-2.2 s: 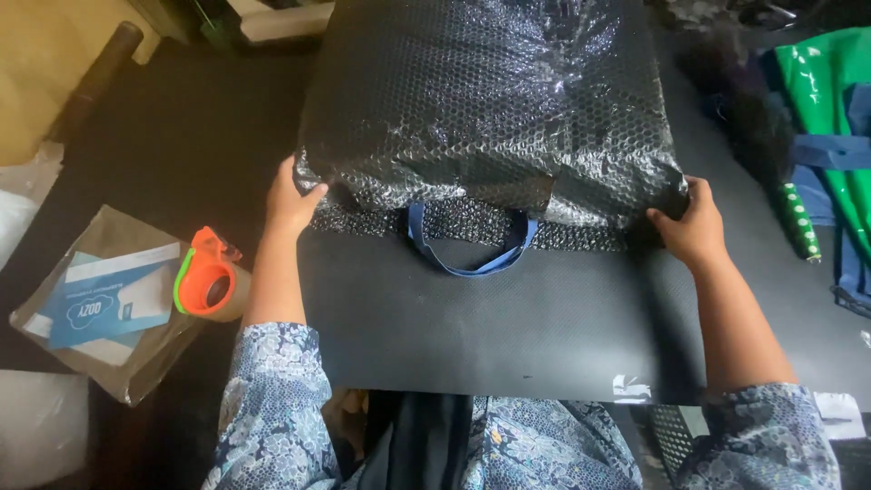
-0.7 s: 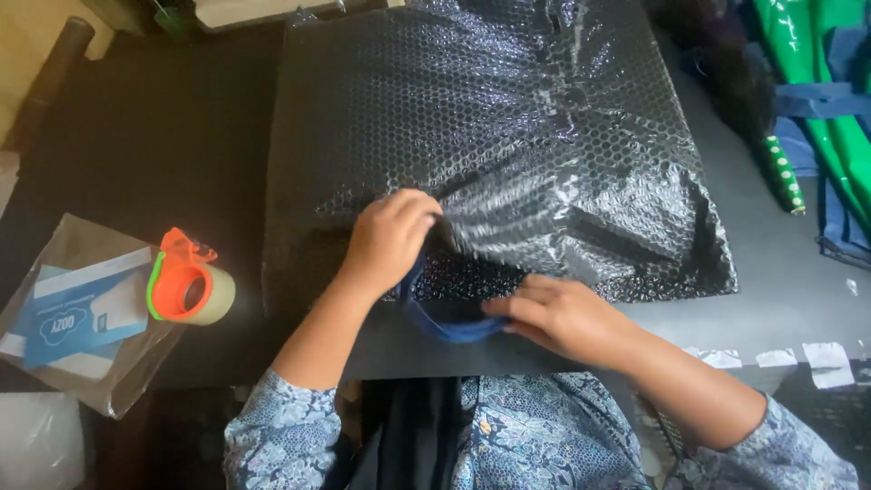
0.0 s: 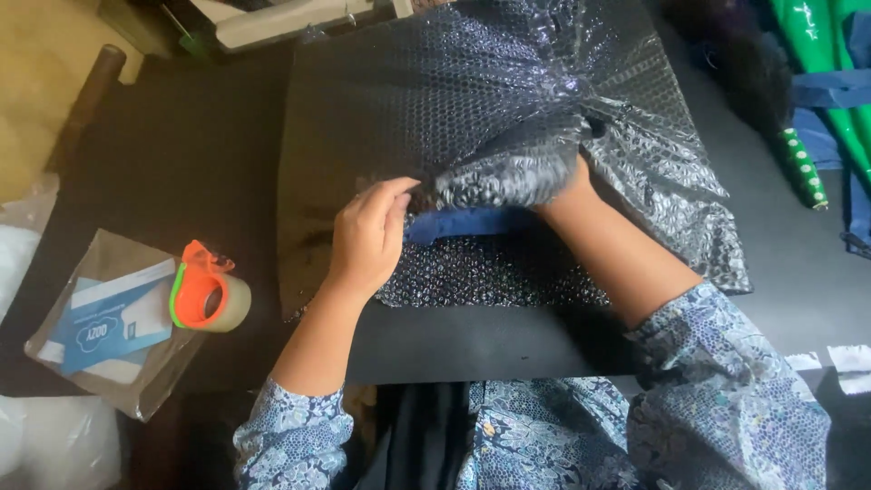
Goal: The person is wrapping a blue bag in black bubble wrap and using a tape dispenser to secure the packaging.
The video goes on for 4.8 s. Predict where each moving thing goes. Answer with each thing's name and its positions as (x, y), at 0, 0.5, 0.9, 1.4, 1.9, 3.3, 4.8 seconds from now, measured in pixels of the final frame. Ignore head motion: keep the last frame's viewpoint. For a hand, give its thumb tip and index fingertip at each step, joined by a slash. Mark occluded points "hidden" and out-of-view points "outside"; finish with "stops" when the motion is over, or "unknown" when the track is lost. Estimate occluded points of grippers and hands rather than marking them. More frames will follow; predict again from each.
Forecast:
black bubble wrap package: (501, 143) (502, 148) (501, 159) (500, 163) (498, 159) (503, 145) (501, 160)
left hand: (398, 195)/(415, 182) (431, 242)/(444, 233) (453, 264)/(455, 241) (483, 253)/(483, 236) (489, 260)/(479, 226) (456, 259)/(473, 227) (487, 258)/(495, 221)
right hand: (475, 176)/(475, 153) (565, 234)/(580, 214) (559, 262)/(561, 271) (527, 273)/(529, 224) (523, 304)/(519, 286) (534, 214)/(532, 200) unknown

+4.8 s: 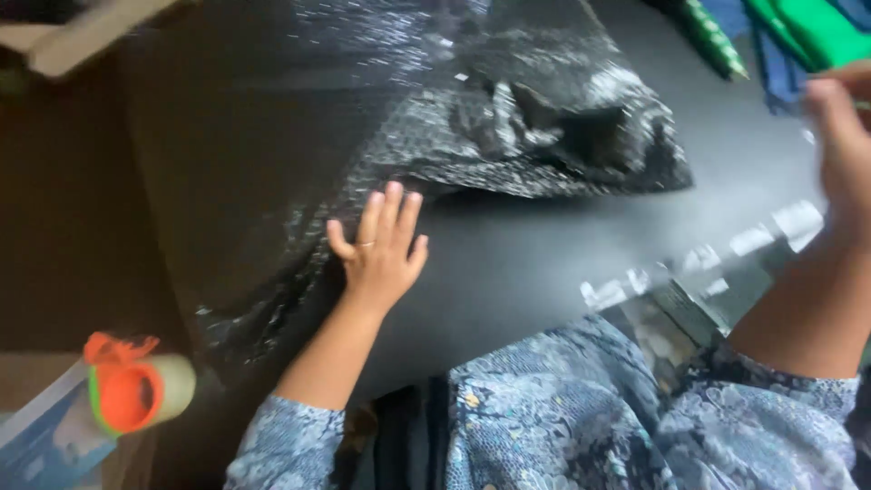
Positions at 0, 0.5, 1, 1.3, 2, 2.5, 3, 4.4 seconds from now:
black bubble wrap package: (395, 122) (371, 123) (383, 126) (380, 119) (381, 108) (387, 108) (387, 106) (408, 121)
clear tape strip: hidden (806, 236) (770, 214) (421, 264) (404, 196) (401, 187) hidden hidden
left hand: (419, 233)/(412, 192) (408, 225)/(406, 195) (387, 227)/(386, 217) (382, 228)/(386, 221) (384, 230)/(388, 224) (387, 227)/(396, 197) (391, 227)/(384, 191) (308, 380)/(301, 373)

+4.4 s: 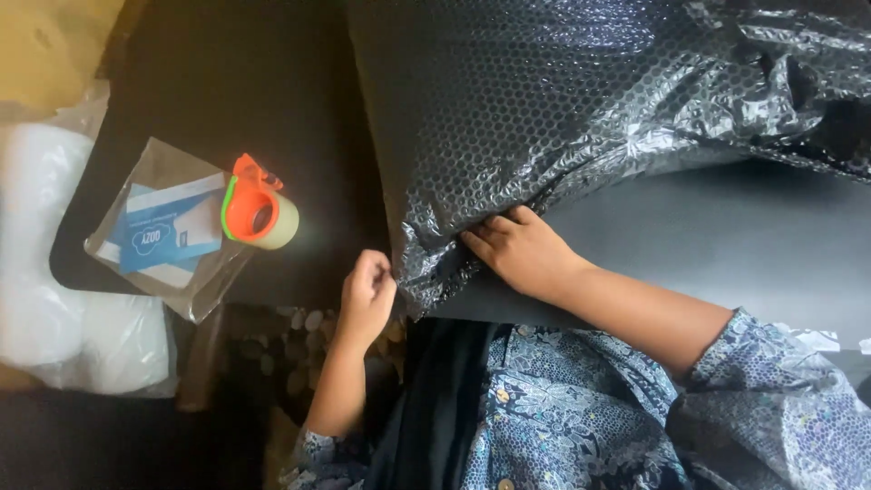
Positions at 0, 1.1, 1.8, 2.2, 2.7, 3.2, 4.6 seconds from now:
black bubble wrap package: (599, 88) (584, 74) (614, 59) (604, 81) (567, 80) (592, 82) (558, 68)
clear tape strip: hidden hidden hidden outside outside hidden (413, 211)
left hand: (391, 277)/(390, 267) (442, 241)/(431, 235) (423, 220)/(421, 215) (411, 216)/(412, 213) (409, 219)/(394, 213) (415, 218)/(402, 210) (412, 222)/(399, 205)
right hand: (486, 248)/(467, 236) (449, 216)/(442, 178) (514, 179)/(520, 134) unknown

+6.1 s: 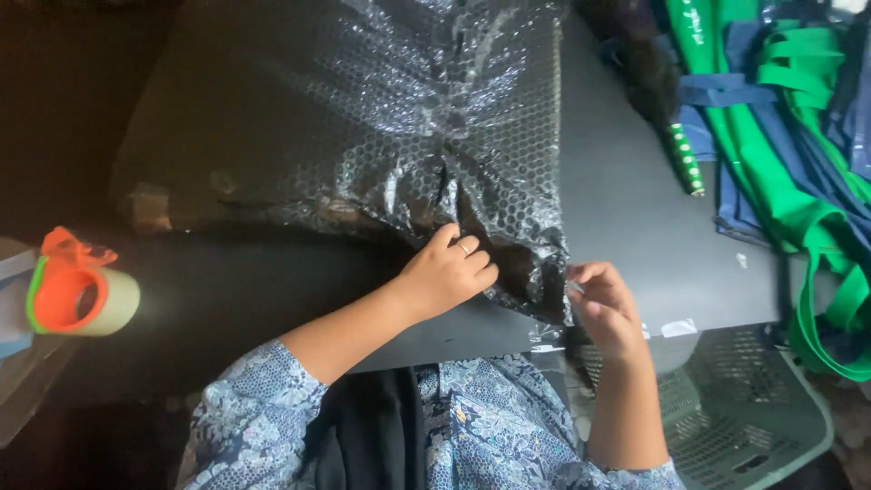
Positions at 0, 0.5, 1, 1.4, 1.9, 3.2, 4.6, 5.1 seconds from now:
clear tape strip: (574, 289) (567, 270) (560, 251) (553, 236) (558, 220) hidden hidden hidden
left hand: (487, 265)/(486, 270) (480, 287)/(484, 290) (516, 250)/(517, 248) (510, 237)/(528, 199) (527, 261)/(541, 230) (554, 291)/(555, 236) (530, 339)/(547, 297) (383, 301)/(349, 284)
right hand: (578, 302)/(581, 280) (539, 287)/(508, 249) (482, 288)/(495, 246) (520, 233)/(539, 229) (538, 234)/(563, 214) (594, 279)/(601, 277) (493, 236)/(494, 193) (523, 231)/(550, 215)

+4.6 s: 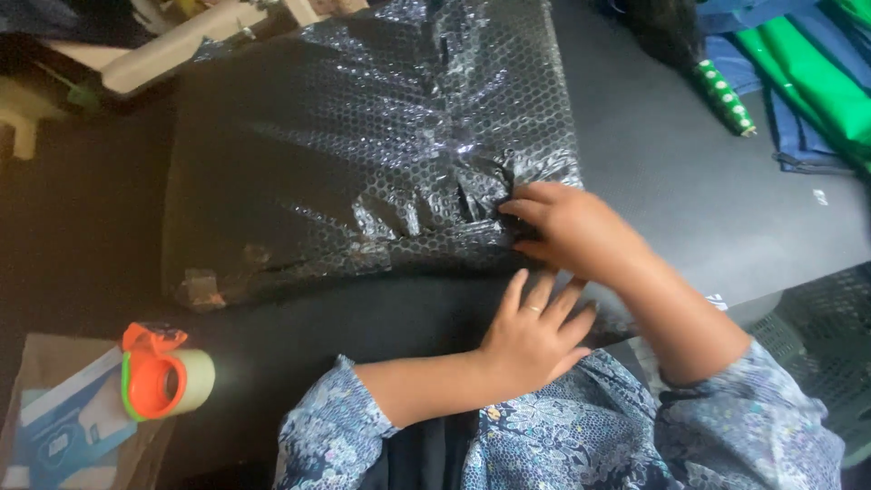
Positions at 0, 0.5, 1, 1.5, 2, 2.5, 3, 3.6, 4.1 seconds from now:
black bubble wrap package: (374, 150) (378, 154) (343, 208) (356, 195) (403, 159) (410, 154) (379, 175) (368, 175) (364, 183)
left hand: (585, 349)/(592, 304) (427, 337)/(390, 327) (451, 397)/(372, 367) (436, 358)/(386, 346) (307, 321)/(254, 302) (338, 321)/(362, 296) (336, 315)/(295, 294) (305, 307)/(297, 298) (303, 298)/(308, 292)
right hand: (520, 250)/(511, 207) (551, 238)/(576, 214) (525, 147)/(539, 114) (537, 125)/(563, 130) (428, 438)/(406, 352) (490, 418)/(451, 379) (483, 298)/(456, 275) (345, 265)/(360, 266) (320, 281)/(313, 287)

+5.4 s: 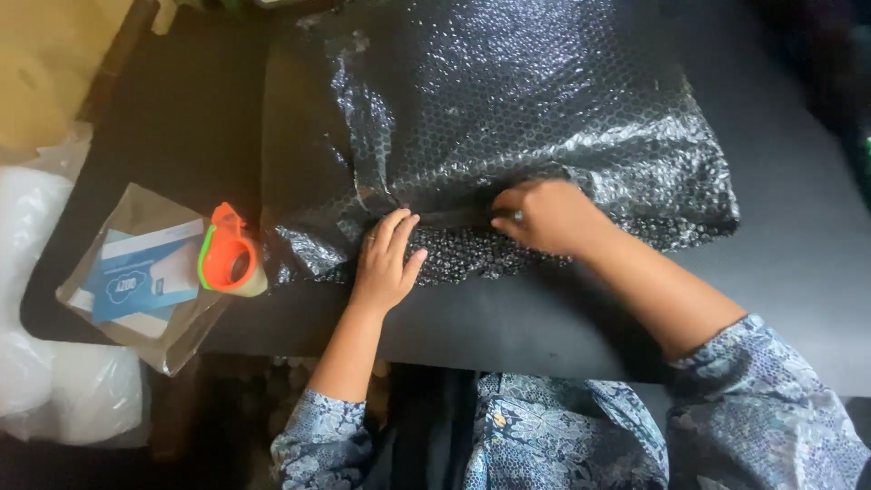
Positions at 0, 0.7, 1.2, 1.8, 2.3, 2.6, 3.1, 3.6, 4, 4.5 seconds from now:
black bubble wrap package: (490, 136) (492, 141) (488, 135) (490, 104) (484, 114) (471, 121) (465, 132) (463, 129) (480, 123) (479, 104)
clear tape strip: hidden hidden hidden hidden hidden hidden (780, 423) (812, 398) (482, 232) (487, 168)
left hand: (424, 250)/(416, 216) (486, 243)/(479, 195) (488, 250)/(478, 196) (459, 190)/(451, 178) (497, 223)/(498, 191) (486, 217)/(490, 178) (475, 212)/(481, 180) (466, 216)/(477, 192) (455, 211)/(471, 202) (456, 212)/(472, 201)
right hand: (493, 226)/(492, 210) (521, 260)/(497, 231) (504, 225)/(501, 219) (502, 151)/(503, 154) (501, 150)/(518, 131) (646, 158)/(664, 144) (843, 436)/(809, 426) (789, 366)/(791, 378) (493, 241)/(490, 228) (486, 177)/(490, 153)

